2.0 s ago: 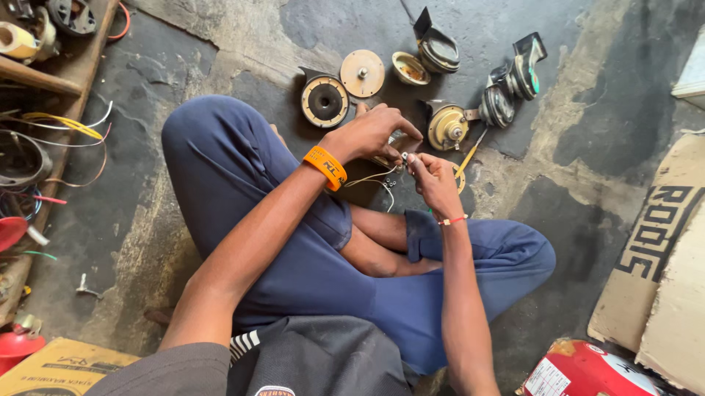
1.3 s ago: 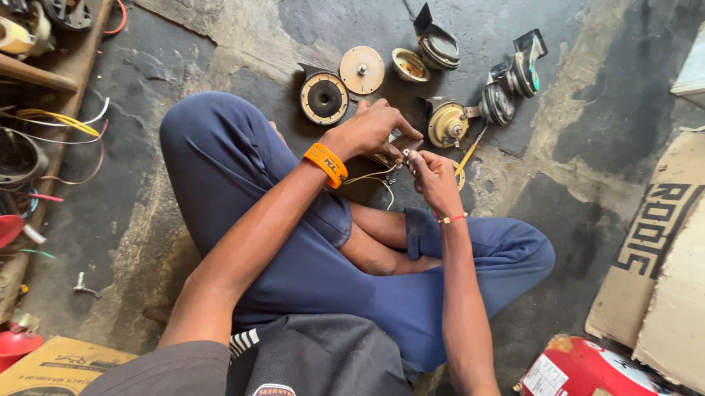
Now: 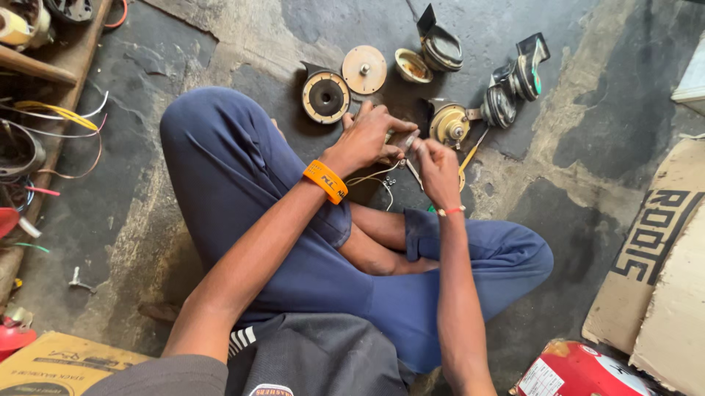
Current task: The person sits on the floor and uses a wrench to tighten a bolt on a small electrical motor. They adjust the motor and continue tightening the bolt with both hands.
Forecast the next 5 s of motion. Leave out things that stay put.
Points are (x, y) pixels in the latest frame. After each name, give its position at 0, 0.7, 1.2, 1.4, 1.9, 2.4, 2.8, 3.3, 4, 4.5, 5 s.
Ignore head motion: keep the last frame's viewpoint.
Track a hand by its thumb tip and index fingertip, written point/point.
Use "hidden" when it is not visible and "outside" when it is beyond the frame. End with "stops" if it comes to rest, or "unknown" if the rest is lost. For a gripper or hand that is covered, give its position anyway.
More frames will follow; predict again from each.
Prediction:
right hand: (417, 145)/(412, 159) (411, 147)/(411, 166) (420, 138)/(417, 156) (416, 139)/(417, 159) (412, 146)/(407, 163) (420, 133)/(421, 146) (414, 155)/(420, 141) (423, 143)/(417, 150) (418, 146)/(414, 160) (428, 144)/(424, 159) (421, 148)/(420, 164)

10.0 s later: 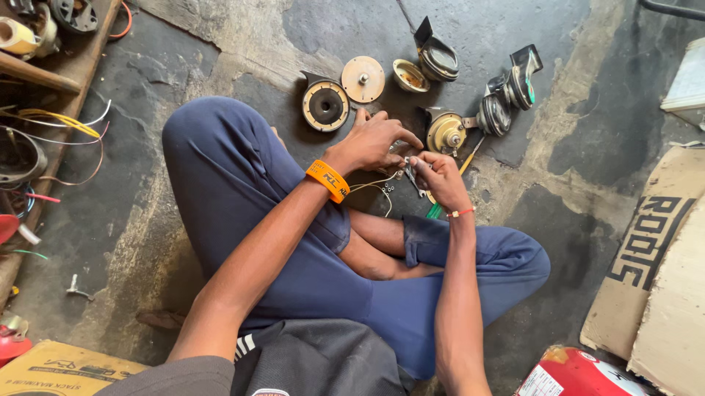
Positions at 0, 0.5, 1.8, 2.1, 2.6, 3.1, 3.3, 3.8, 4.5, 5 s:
small flat silver metal piece: (411, 161) (412, 160) (415, 157) (418, 153) (414, 157) (421, 152) (424, 154) (420, 157) (418, 154) (415, 154)
right hand: (412, 159)/(414, 172) (414, 160)/(412, 170) (416, 157)/(412, 168) (422, 153)/(419, 167) (420, 157)/(416, 167) (423, 150)/(421, 163) (428, 155)/(422, 155) (421, 158)/(419, 153) (420, 151)/(417, 163) (416, 153)/(414, 166)

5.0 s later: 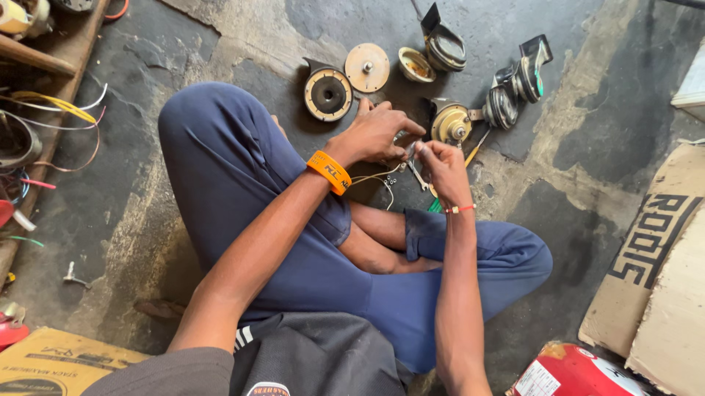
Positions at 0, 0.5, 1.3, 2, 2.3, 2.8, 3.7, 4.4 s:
small flat silver metal piece: (418, 146) (416, 151) (432, 148) (427, 160) (422, 156) (417, 152) stops
right hand: (419, 145)/(417, 159) (418, 147)/(415, 160) (436, 147)/(429, 158) (423, 168)/(424, 154) (423, 156)/(424, 151) (418, 150)/(417, 163) stops

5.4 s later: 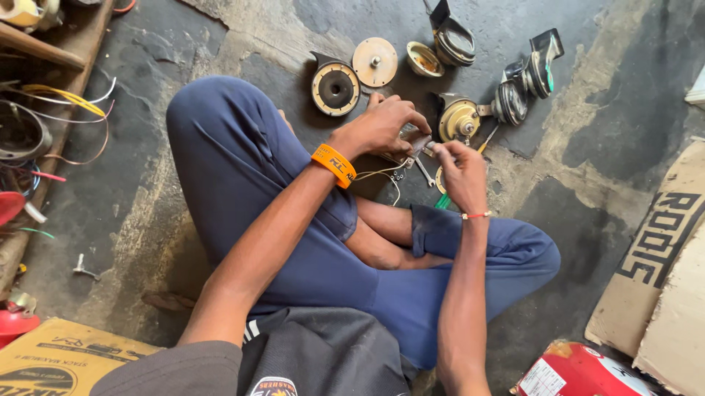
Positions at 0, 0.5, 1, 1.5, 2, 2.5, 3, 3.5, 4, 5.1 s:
right hand: (437, 149)/(434, 158) (433, 142)/(428, 145) (429, 140)/(424, 153) (419, 145)/(415, 160) (418, 145)/(420, 165) (426, 138)/(423, 156) stops

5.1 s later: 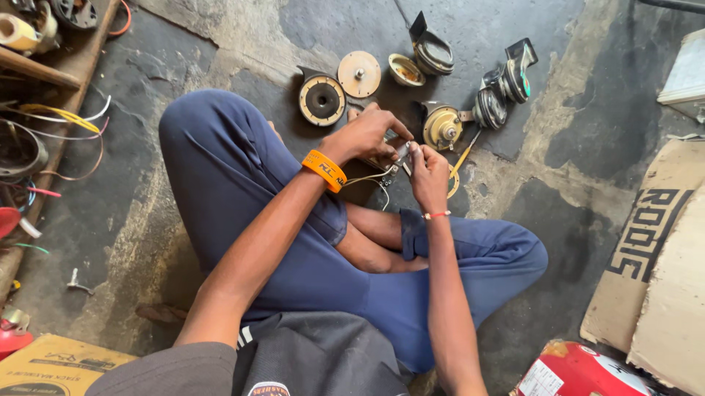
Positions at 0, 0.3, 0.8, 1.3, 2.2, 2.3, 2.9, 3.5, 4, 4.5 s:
right hand: (416, 143)/(414, 166) (415, 146)/(411, 168) (410, 150)/(409, 171) (407, 150)/(409, 172) (412, 143)/(413, 164) (405, 153)/(405, 172) (416, 145)/(417, 165) (422, 149)/(424, 155) (415, 154)/(413, 154) (414, 154)/(412, 158)

